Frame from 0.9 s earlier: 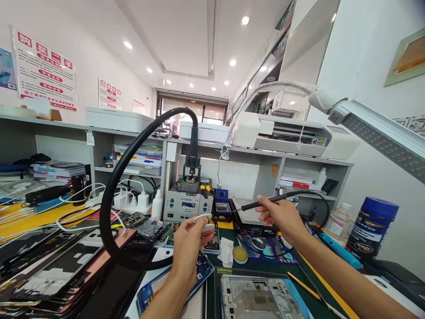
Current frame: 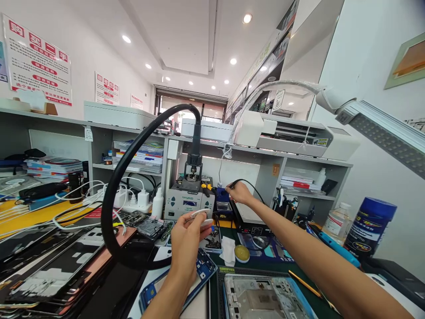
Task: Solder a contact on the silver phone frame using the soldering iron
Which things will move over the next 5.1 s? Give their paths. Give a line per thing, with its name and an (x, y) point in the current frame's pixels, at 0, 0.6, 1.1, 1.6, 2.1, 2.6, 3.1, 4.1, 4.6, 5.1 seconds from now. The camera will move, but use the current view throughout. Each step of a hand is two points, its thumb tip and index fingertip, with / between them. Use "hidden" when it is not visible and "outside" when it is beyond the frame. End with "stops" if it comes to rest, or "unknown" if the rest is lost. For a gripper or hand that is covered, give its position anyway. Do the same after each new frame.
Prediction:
black soldering iron: (230, 187) (231, 198) (229, 195) stops
white solder wire spool: (201, 220) (207, 223) (219, 229) (221, 236) (224, 237) (215, 227) stops
round flux tin: (242, 253) (242, 253) (242, 253) (242, 253) (242, 253) (242, 253) (241, 250) (248, 247) stops
left hand: (202, 213)/(200, 212) (210, 216)/(206, 215) (225, 224)/(219, 220) (230, 230)/(223, 222) (232, 234)/(226, 225) (218, 222)/(212, 216) (219, 222)/(211, 216) (223, 222)/(213, 216) stops
right hand: (224, 191)/(226, 189) (225, 206)/(226, 205) (238, 223)/(236, 232) (238, 237)/(240, 243) (244, 240)/(246, 245) (257, 234)/(257, 239) (238, 253)/(233, 242) (252, 245)/(253, 241) (255, 247)/(258, 244) (253, 240)/(252, 234)

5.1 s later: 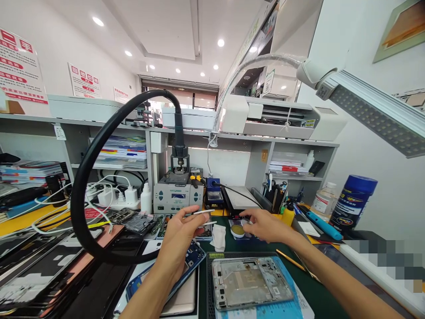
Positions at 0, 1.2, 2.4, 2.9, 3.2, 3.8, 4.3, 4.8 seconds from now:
white solder wire spool: (202, 218) (202, 218) (203, 218) (202, 221) (208, 222) (224, 229) (222, 217) (224, 214)
round tin lid: hidden (236, 228) hidden (243, 226) stops
left hand: (209, 212)/(200, 207) (210, 212)/(201, 206) (210, 214)/(201, 208) (211, 214)/(201, 208) (216, 220)/(205, 210) (233, 229)/(218, 217) (229, 213)/(224, 210) (226, 217)/(220, 211)

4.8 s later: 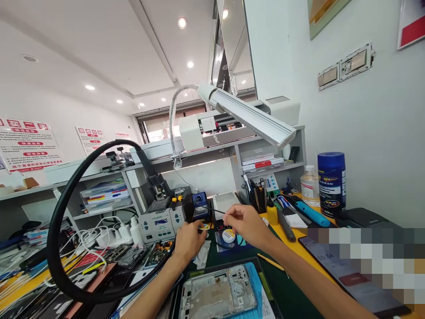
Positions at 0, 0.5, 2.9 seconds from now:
white solder wire spool: (204, 229) (207, 235) (193, 246)
left hand: (206, 231)/(202, 226) (208, 243)/(205, 234) outside
right hand: (220, 216)/(222, 222) (220, 217)/(223, 221) (229, 250)/(234, 249)

